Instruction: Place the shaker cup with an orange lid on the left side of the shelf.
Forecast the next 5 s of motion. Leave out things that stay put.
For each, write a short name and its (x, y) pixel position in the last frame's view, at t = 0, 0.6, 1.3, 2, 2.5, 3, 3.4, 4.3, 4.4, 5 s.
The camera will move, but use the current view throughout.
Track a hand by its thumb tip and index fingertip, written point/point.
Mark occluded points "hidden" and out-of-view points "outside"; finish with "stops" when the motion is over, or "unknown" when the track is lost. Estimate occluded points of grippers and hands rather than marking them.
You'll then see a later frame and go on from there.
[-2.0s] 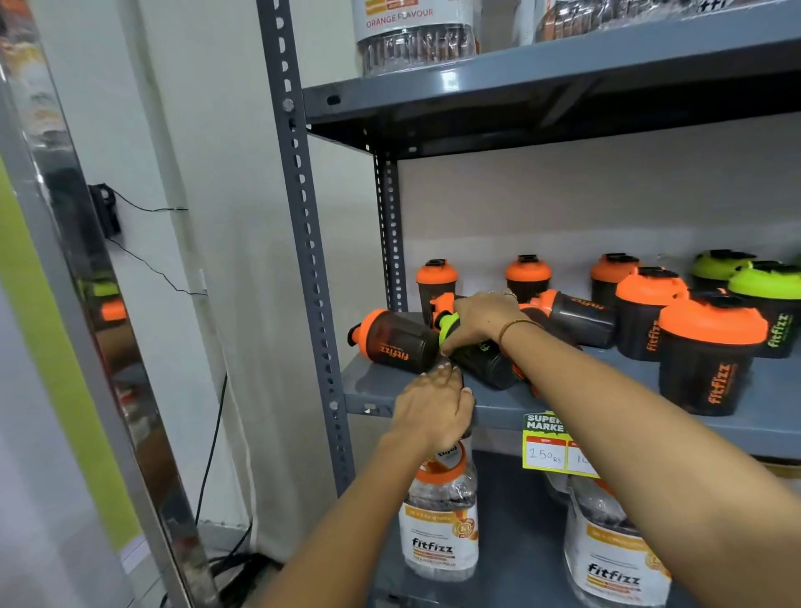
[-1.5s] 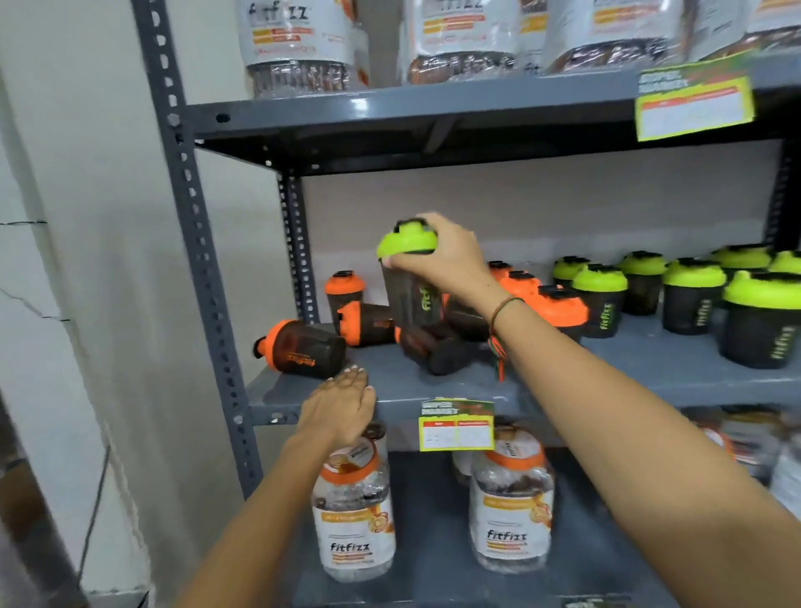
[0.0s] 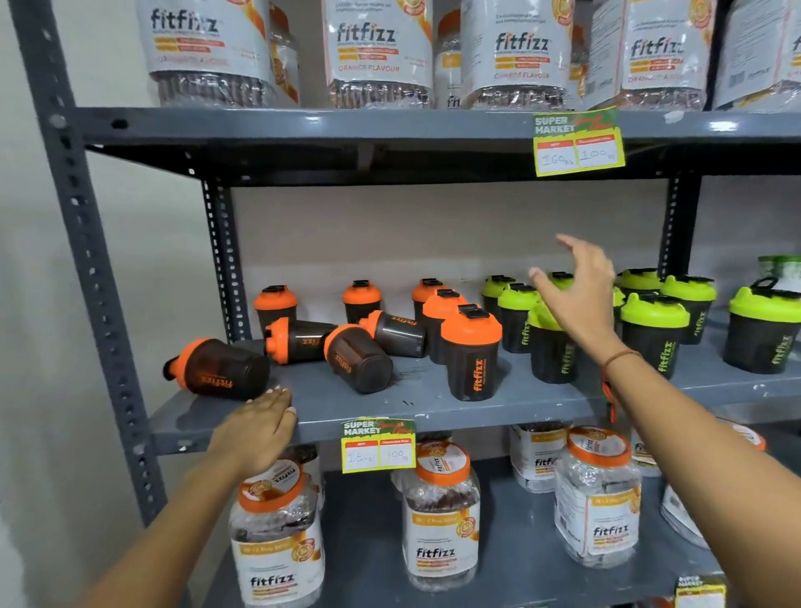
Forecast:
orange-lidded black shaker cup: (396, 333) (396, 333) (389, 329) (366, 312) (356, 316) (349, 309) stops
orange-lidded black shaker cup: (298, 341) (298, 341) (298, 341) (298, 341) (298, 341) (282, 341) (278, 335) (251, 325) (251, 324) (236, 327)
right hand: (534, 270)/(556, 241) (384, 313)/(376, 282) (360, 338)/(367, 300) (345, 319)/(386, 291) (337, 283)/(369, 259) (275, 348)/(269, 315) (274, 357)/(270, 318) (237, 319)/(273, 300) (236, 318)/(274, 300) (265, 288)/(300, 262)

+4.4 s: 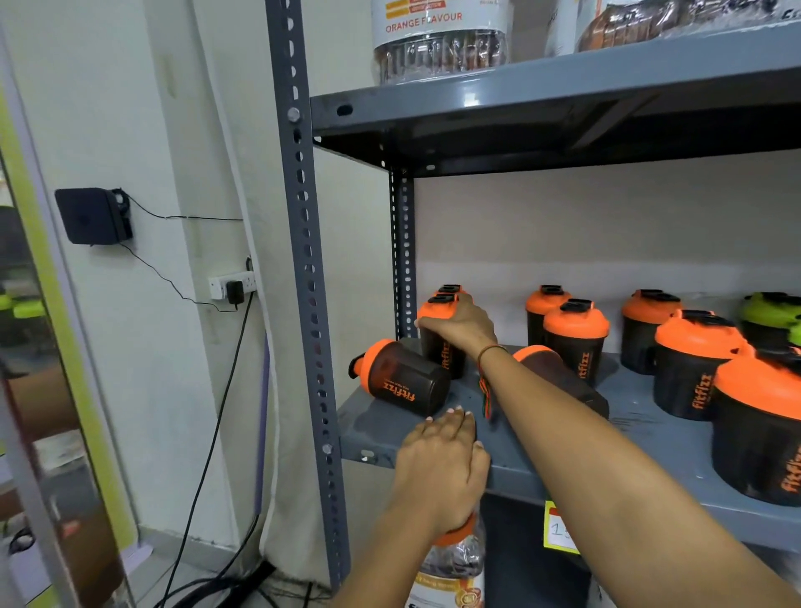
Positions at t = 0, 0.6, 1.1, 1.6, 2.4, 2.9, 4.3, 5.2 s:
orange-lidded black shaker cup: (403, 377) (403, 377) (403, 377) (403, 377) (403, 377) (403, 377) (426, 373) (423, 372)
orange-lidded black shaker cup: (563, 381) (563, 381) (557, 403) (576, 372) (584, 396) stops
left hand: (479, 442)/(470, 411) (481, 446)/(473, 410) (478, 441)/(472, 410) (480, 439)/(472, 408) (484, 451)/(472, 418) (397, 451)/(381, 417) (401, 453)/(384, 415) (462, 420)/(414, 395)
right hand: (416, 320)/(450, 302) (454, 292)/(490, 263) (517, 402)/(571, 380) (550, 382)/(561, 356) (586, 366)/(626, 320) (428, 337)/(436, 302) (405, 394)/(433, 352) (542, 420)/(598, 394)

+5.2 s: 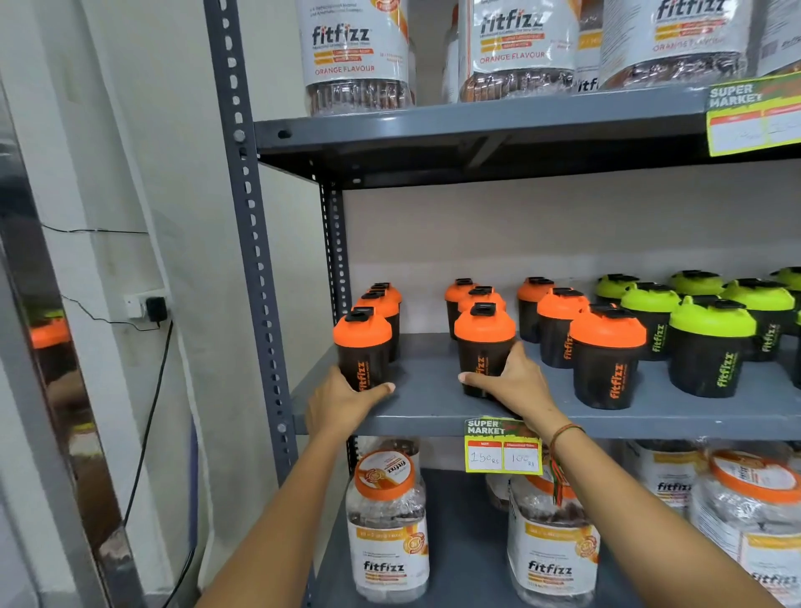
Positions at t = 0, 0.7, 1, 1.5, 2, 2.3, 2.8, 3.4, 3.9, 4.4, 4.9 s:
left hand: (397, 384)/(356, 373) (399, 386)/(363, 374) (362, 411)/(352, 377) (347, 389)/(343, 396) (347, 388)/(348, 386) (350, 389)/(349, 383) (348, 389)/(348, 377) (349, 387)/(349, 378) (349, 388)/(348, 378) (349, 390)/(347, 379) (355, 370)/(330, 344)
right hand: (458, 376)/(499, 355) (462, 387)/(484, 354) (468, 366)/(494, 331) (498, 247)/(500, 239) (460, 302)/(482, 294) (455, 309)/(468, 298) (446, 298)/(462, 284) (362, 292)/(376, 278) (373, 305)/(371, 290) (363, 299)/(374, 272) (416, 251)/(422, 224)

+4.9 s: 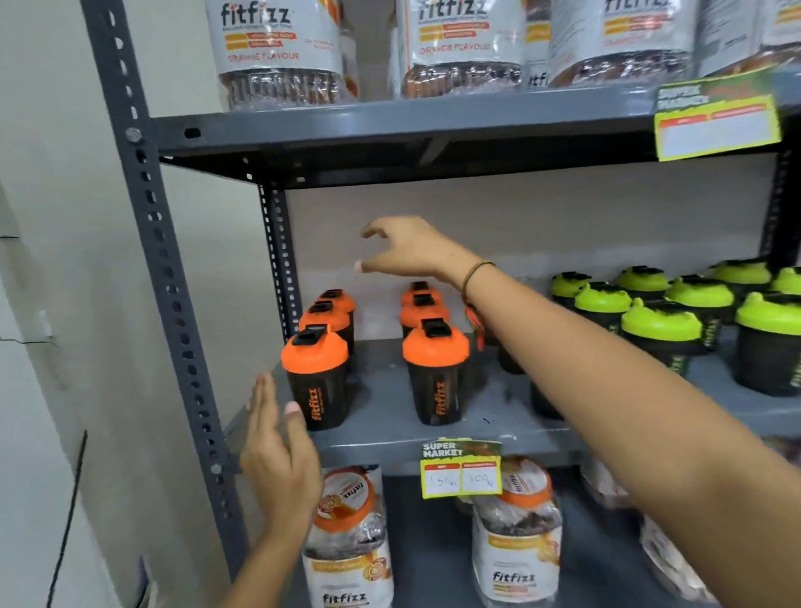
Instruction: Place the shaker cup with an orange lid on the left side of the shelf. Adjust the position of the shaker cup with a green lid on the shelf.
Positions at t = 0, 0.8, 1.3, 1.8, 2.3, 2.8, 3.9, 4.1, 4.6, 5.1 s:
green-lidded black shaker cup: hidden (664, 348) (664, 348) (664, 348) (664, 348) (664, 348) (668, 344) (669, 345) (676, 351) (698, 354)
orange-lidded black shaker cup: (547, 399) (547, 399) (547, 399) (547, 399) (550, 365) (543, 361) (553, 363) stops
green-lidded black shaker cup: (770, 343) (770, 343) (770, 343) (770, 343) (770, 343) (770, 343) (776, 338) (779, 340) (793, 340) outside
left hand: (290, 405)/(261, 375) (530, 403)/(511, 380) (532, 403)/(512, 377) (533, 405)/(513, 380) (532, 407)/(512, 386) (531, 404)/(513, 381) (725, 381)/(640, 358) (716, 381)/(645, 362) (723, 390)/(649, 367) outside/(760, 350)
right hand: (357, 262)/(364, 231) (526, 276)/(527, 260) (510, 320)/(502, 292) (507, 301)/(509, 266) (554, 379)/(567, 322) (541, 399)/(560, 340) (755, 373)/(798, 345) (761, 377)/(795, 354) (778, 377)/(798, 347) outside

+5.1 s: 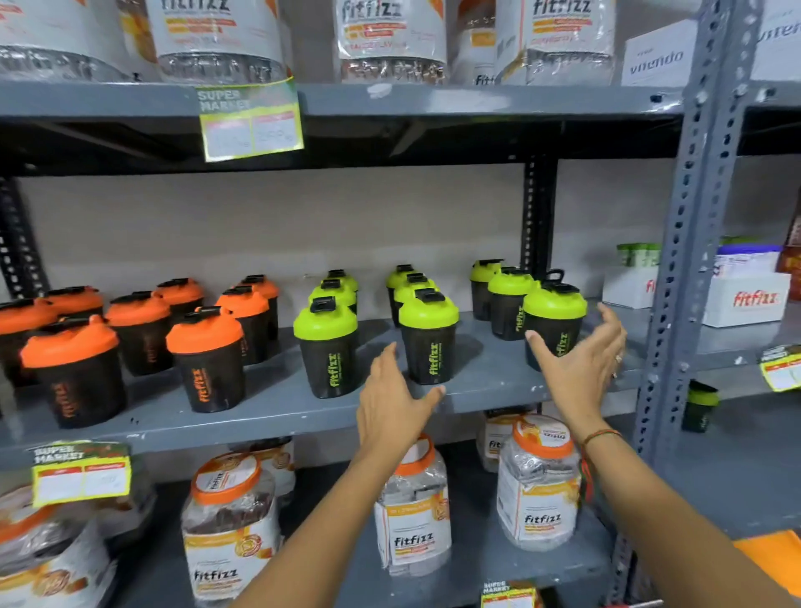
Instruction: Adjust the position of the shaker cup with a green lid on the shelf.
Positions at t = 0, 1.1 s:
left hand: (445, 387)/(398, 344) (455, 375)/(411, 358)
right hand: (529, 335)/(596, 312) (520, 357)/(564, 323)

